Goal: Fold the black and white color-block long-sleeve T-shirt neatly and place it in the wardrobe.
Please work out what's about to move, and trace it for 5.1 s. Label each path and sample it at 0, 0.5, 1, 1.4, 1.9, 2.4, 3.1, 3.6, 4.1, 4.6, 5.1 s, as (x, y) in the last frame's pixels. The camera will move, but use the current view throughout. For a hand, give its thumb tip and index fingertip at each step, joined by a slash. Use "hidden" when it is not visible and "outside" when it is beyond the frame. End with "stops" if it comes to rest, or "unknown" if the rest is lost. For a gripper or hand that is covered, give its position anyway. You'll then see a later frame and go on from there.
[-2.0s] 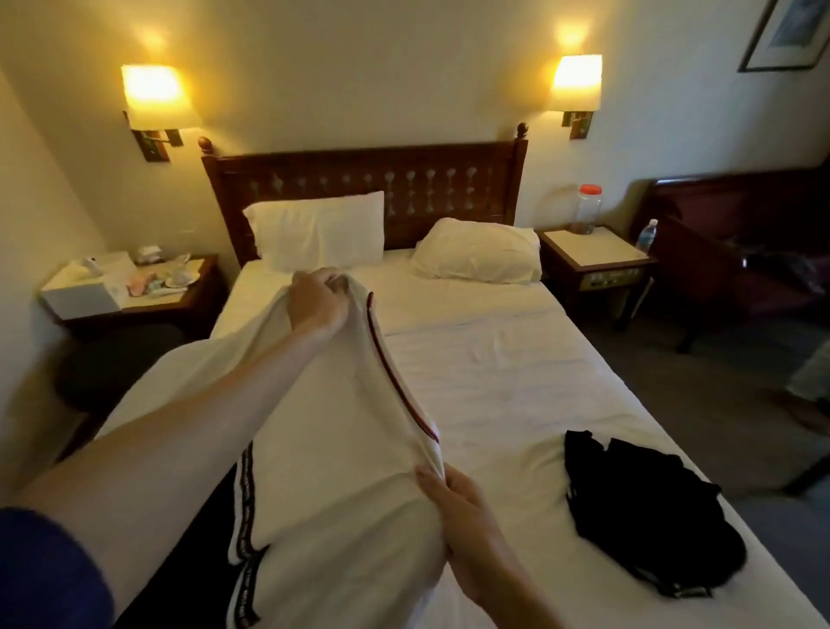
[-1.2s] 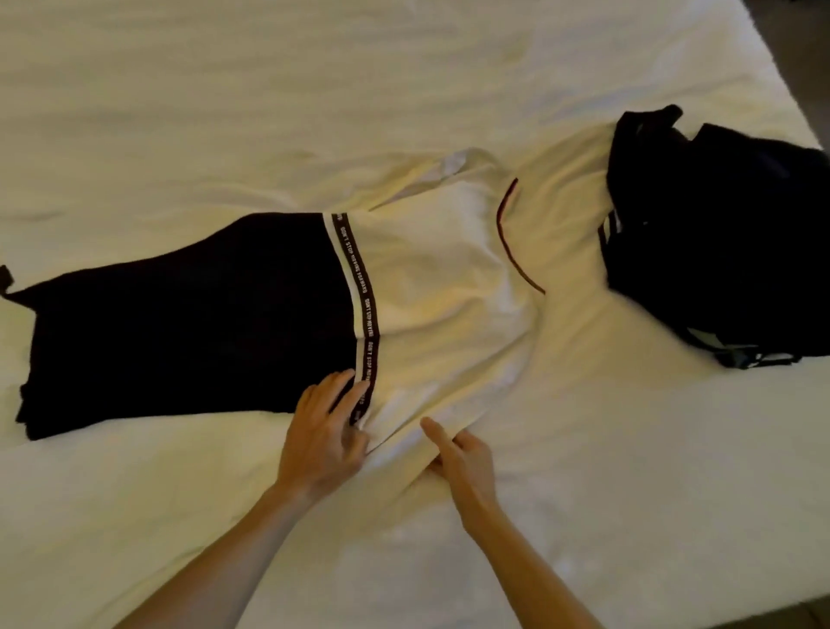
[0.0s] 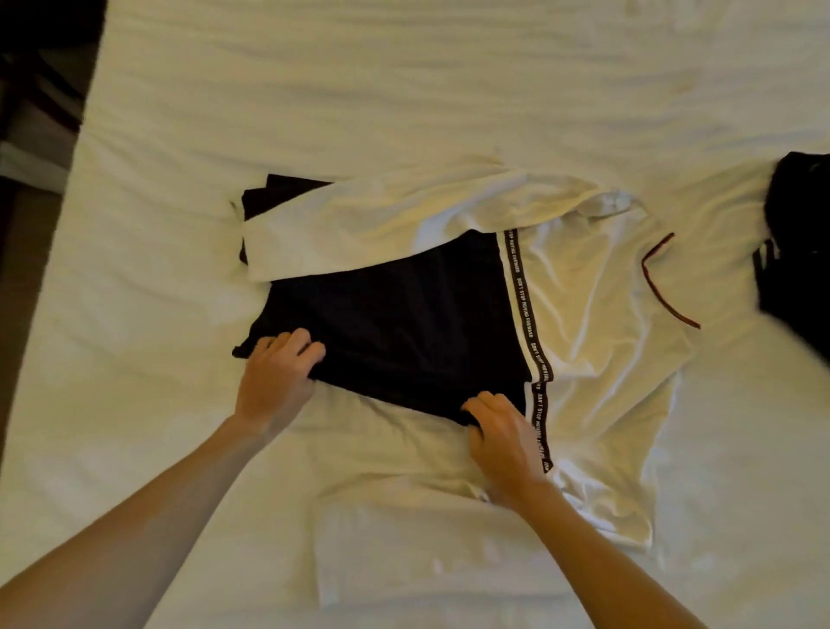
black and white long-sleeve T-shirt: (454, 331) (409, 386) (418, 370) (417, 371) (415, 350) (424, 374) (419, 341) (419, 302) hidden hidden hidden
left hand: (290, 375)/(309, 359) (345, 404)/(321, 402) (359, 352)/(353, 304) (373, 314)/(352, 308) (353, 152)/(349, 146) (279, 291)/(284, 272) (274, 223)/(270, 226) (210, 135)/(234, 107) unknown
right hand: (484, 421)/(469, 411) (446, 337)/(440, 337) (483, 304)/(466, 232) (485, 257)/(485, 256) (539, 154)/(528, 159) (405, 257)/(395, 237) (220, 424)/(288, 410) (435, 337)/(433, 344) unknown

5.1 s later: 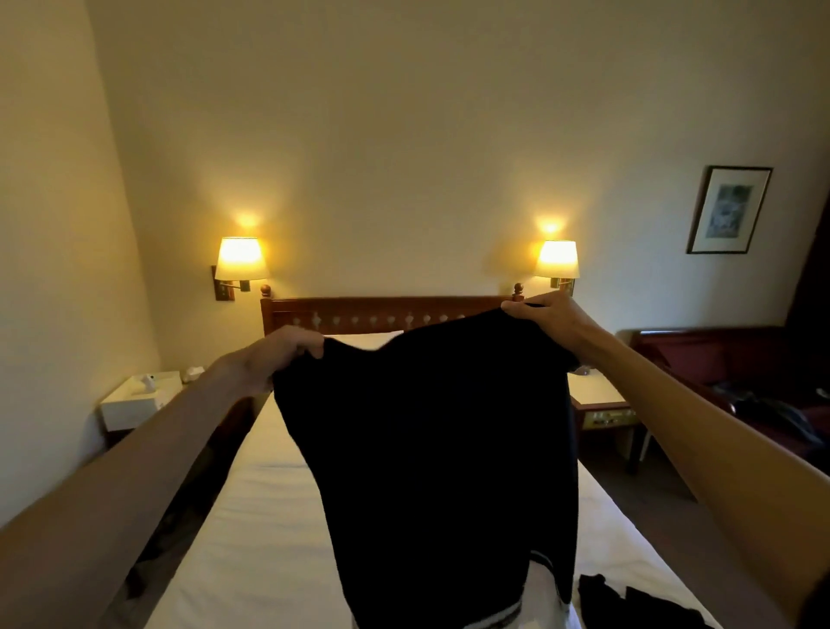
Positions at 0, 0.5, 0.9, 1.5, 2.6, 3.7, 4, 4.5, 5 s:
black and white long-sleeve T-shirt: (434, 506) (502, 540) (462, 523) (415, 490) (404, 491) (591, 411) (504, 561) outside outside
left hand: (334, 350)/(334, 362) (429, 395)/(443, 410) (459, 398)/(450, 412) (263, 343)/(260, 346) (257, 352)/(248, 359) (452, 275)/(463, 253) (372, 433)/(378, 430) outside outside
right hand: (506, 305)/(505, 325) (501, 335)/(500, 345) (502, 343)/(500, 364) (541, 349)/(555, 356) (570, 339)/(570, 339) (778, 359)/(752, 330) outside outside outside

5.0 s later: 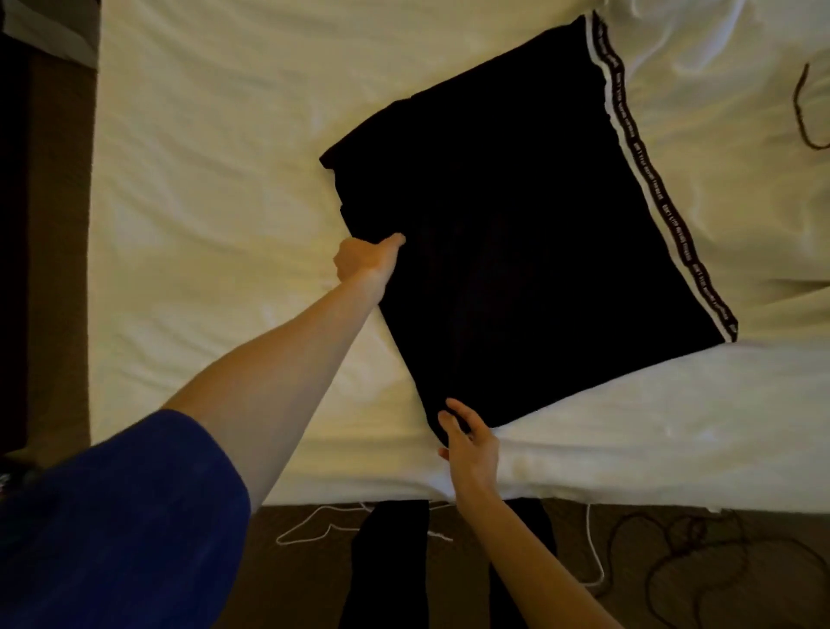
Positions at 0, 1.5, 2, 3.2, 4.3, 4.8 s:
black and white long-sleeve T-shirt: (584, 220) (499, 269) (489, 267) (530, 233) (510, 217) (508, 214)
left hand: (402, 231)/(380, 249) (506, 397)/(516, 378) (625, 389)/(645, 379) (475, 146)/(473, 131) (316, 74)/(306, 85) (324, 185)/(311, 230)
right hand: (445, 413)/(446, 403) (656, 425)/(646, 429) (757, 414)/(755, 419) (605, 126)/(608, 89) (477, 85)/(482, 83) (403, 193)/(397, 159)

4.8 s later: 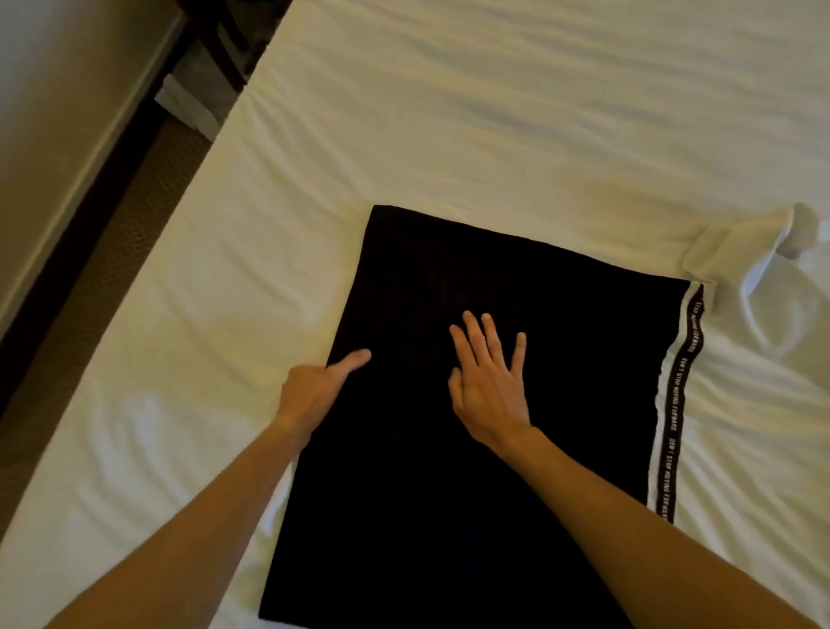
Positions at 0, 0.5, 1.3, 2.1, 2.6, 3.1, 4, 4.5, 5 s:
black and white long-sleeve T-shirt: (571, 441) (549, 483) (523, 474) (574, 487) (584, 482) (580, 465) (559, 421) (565, 422) (567, 424)
left hand: (368, 353)/(338, 390) (336, 485)/(335, 493) (386, 573)/(367, 517) outside outside/(676, 621) (687, 560)/(662, 591) (383, 528)/(400, 485) (314, 541)/(328, 505) (309, 441)/(302, 411)
right hand: (453, 369)/(456, 328) (366, 368)/(329, 350) (521, 568)/(539, 516) outside outside outside (644, 583)/(615, 550) (615, 532)/(598, 516) (619, 512)/(618, 478)

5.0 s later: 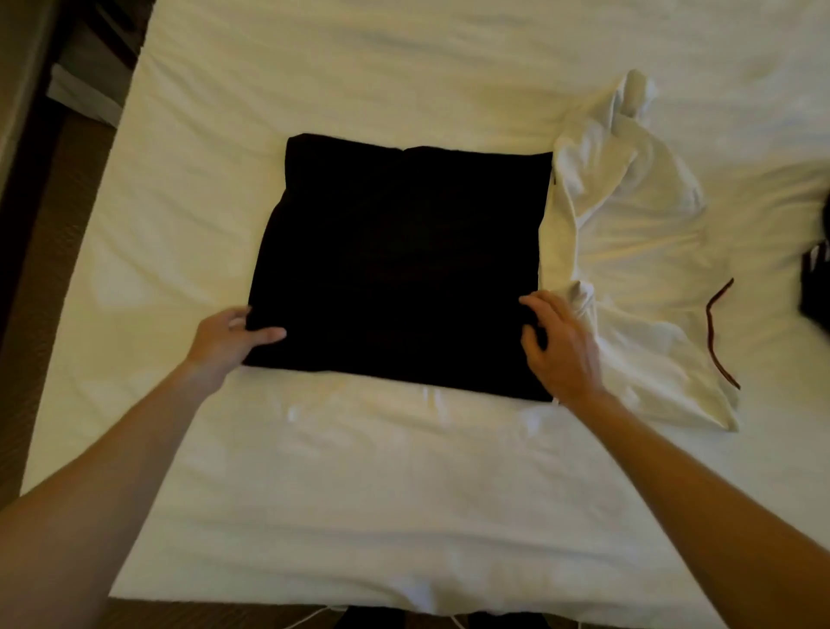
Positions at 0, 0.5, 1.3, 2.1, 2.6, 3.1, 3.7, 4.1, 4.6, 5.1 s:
black and white long-sleeve T-shirt: (486, 279) (484, 273) (472, 286) (473, 290) (486, 284) (483, 286) (474, 293) (479, 292) (493, 289) (490, 294)
left hand: (278, 333)/(268, 316) (257, 320)/(254, 339) (590, 294)/(554, 315) (595, 251)/(523, 235) (530, 169)/(528, 159) (503, 161)/(502, 145) (470, 255)/(495, 232) (474, 214)/(449, 215) (323, 281)/(341, 283) (266, 361)/(289, 353)
right hand: (530, 325)/(525, 301) (562, 399)/(543, 361) (678, 399)/(699, 369) (637, 359)/(669, 329) (623, 359)/(659, 335) (625, 359)/(661, 337) (622, 321)/(638, 296) (638, 277)/(631, 278) (642, 334)/(632, 327) (609, 395)/(600, 383)

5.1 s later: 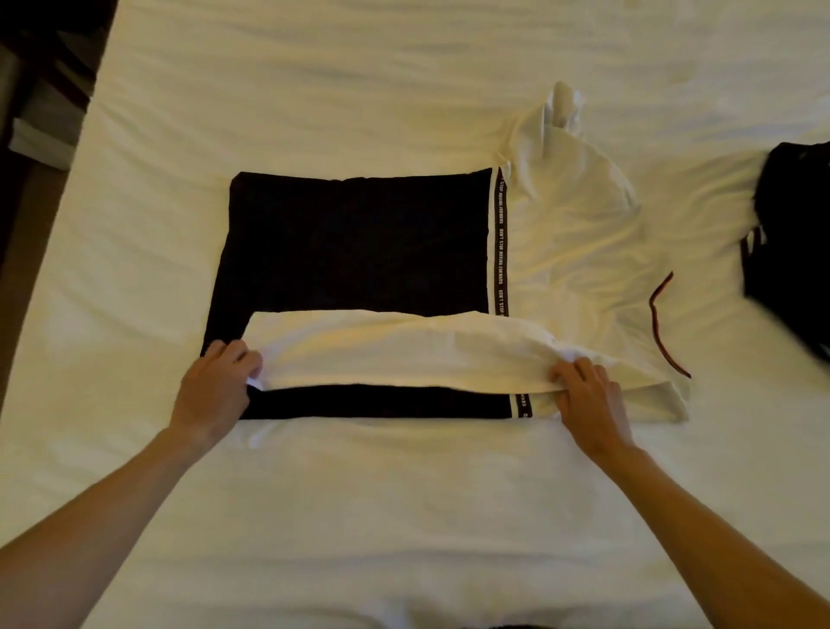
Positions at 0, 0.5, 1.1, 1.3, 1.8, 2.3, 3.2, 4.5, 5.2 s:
black and white long-sleeve T-shirt: (447, 305) (450, 299) (434, 297) (434, 297) (434, 297) (425, 301) (445, 335) (431, 334) (471, 328)
left hand: (221, 392)/(244, 381) (279, 306)/(268, 330) (491, 380)/(489, 348) (518, 384)/(521, 346) (467, 287)/(449, 270) (453, 192)/(447, 177) (384, 274)/(391, 250) (528, 215)/(513, 211) (626, 102)/(632, 113)
right hand: (570, 394)/(560, 382) (438, 417)/(452, 354) (547, 399)/(566, 358) (633, 412)/(681, 394) (603, 315)/(620, 286) (581, 171)/(592, 167) (499, 299)/(485, 272) (577, 293)/(610, 269) (571, 316)/(616, 277)

